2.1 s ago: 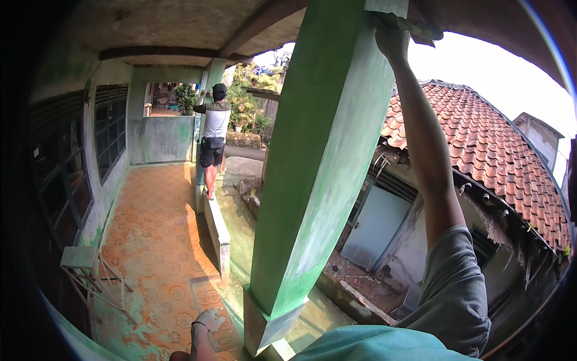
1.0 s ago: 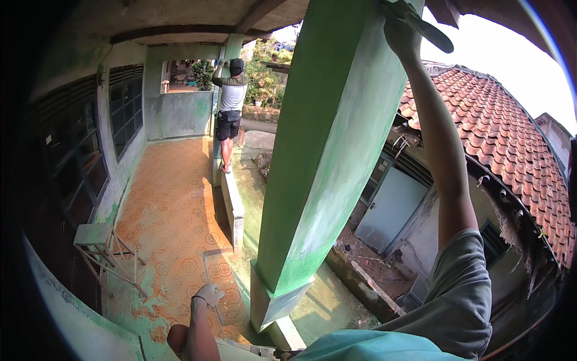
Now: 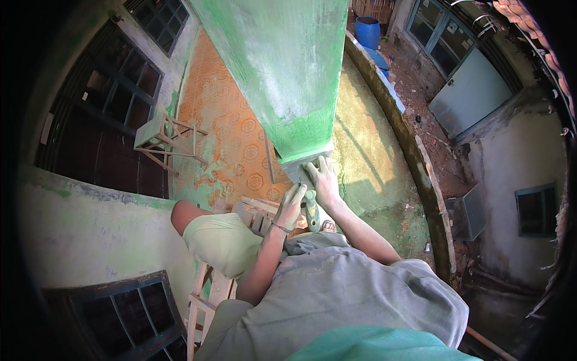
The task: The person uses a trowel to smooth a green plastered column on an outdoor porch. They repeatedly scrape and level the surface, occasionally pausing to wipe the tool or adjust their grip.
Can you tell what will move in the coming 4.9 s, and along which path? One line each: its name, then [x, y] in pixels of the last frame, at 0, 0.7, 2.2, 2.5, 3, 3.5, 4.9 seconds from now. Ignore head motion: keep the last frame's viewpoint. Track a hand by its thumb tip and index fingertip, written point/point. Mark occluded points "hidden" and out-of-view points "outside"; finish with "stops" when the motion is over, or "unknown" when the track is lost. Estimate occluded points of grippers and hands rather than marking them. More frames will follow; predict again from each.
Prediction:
green-handled scraper trowel: [309, 197] [299, 210] [276, 153] [274, 151] [279, 133] [280, 133] [295, 130]
left hand: [304, 184]/[313, 184] [296, 194]/[299, 192] [278, 152]/[287, 155] [277, 147]/[285, 151] [283, 135]/[285, 151] [288, 131]/[283, 143] [284, 127]/[298, 134]
right hand: [310, 177]/[307, 168] [309, 203]/[304, 188] [267, 168]/[282, 151] [266, 163]/[283, 148] [268, 150]/[279, 137] [271, 147]/[277, 136] [288, 133]/[301, 123]

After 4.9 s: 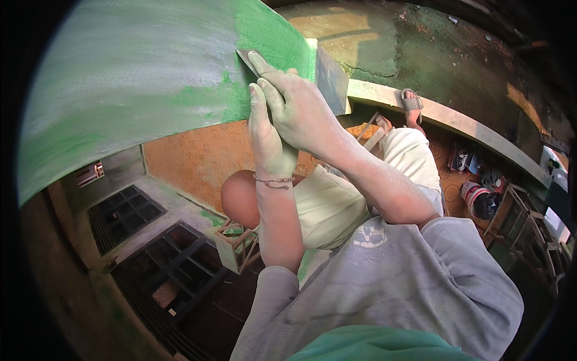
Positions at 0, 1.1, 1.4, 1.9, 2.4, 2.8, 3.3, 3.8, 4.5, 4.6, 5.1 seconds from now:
green-handled scraper trowel: [260, 74] [272, 105] [284, 125] [298, 144] [324, 143] [293, 126] [280, 127] [281, 124] [284, 73] [284, 112] [290, 69]
left hand: [247, 92]/[271, 74] [195, 85]/[142, 121] [262, 129]/[203, 124] [302, 146]/[302, 115] [332, 148]/[317, 132] [310, 138]/[294, 108] [167, 106]/[102, 152] [171, 119]/[94, 149] [166, 108]/[97, 156] [168, 112]/[95, 161] [172, 120]/[101, 156]
right hand: [260, 87]/[250, 61] [258, 85]/[254, 67] [281, 110]/[255, 89] [292, 126]/[271, 113] [320, 145]/[299, 116] [262, 113]/[256, 90] [255, 109]/[249, 86] [262, 103]/[246, 71] [251, 59]/[243, 39] [255, 93]/[240, 69] [261, 58]/[247, 42]

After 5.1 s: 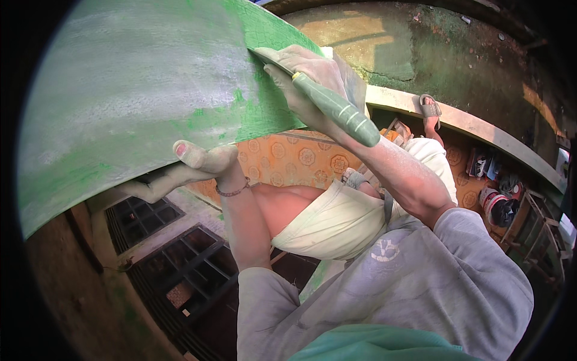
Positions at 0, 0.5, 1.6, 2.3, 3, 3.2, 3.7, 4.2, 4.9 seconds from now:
green-handled scraper trowel: [305, 85] [300, 67] [295, 65] [293, 63] [295, 101] [288, 47] [289, 51] [291, 73] [287, 32]
right hand: [274, 75]/[259, 58] [271, 55]/[250, 33] [266, 54]/[253, 38] [267, 52]/[255, 28] [265, 70]/[264, 65] [260, 37]/[255, 29] [263, 39]/[253, 20] [268, 48]/[249, 28] [259, 23]/[250, 11]

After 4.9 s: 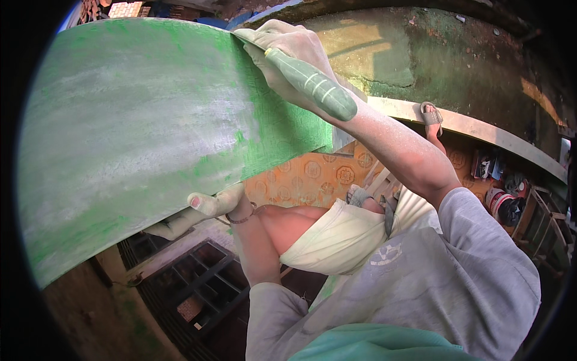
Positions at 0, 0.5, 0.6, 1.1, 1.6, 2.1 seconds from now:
green-handled scraper trowel: [283, 63] [291, 104] [283, 67] [286, 90] [282, 100] [280, 74]
left hand: [185, 192]/[147, 190] [192, 195]/[156, 178] [193, 193]/[156, 173] [192, 192]/[157, 174] [189, 190]/[154, 172] [192, 191]/[156, 177]
right hand: [255, 56]/[246, 43] [257, 78]/[247, 64] [252, 58]/[240, 49] [250, 66]/[237, 51] [256, 77]/[237, 60] [252, 64]/[236, 49]

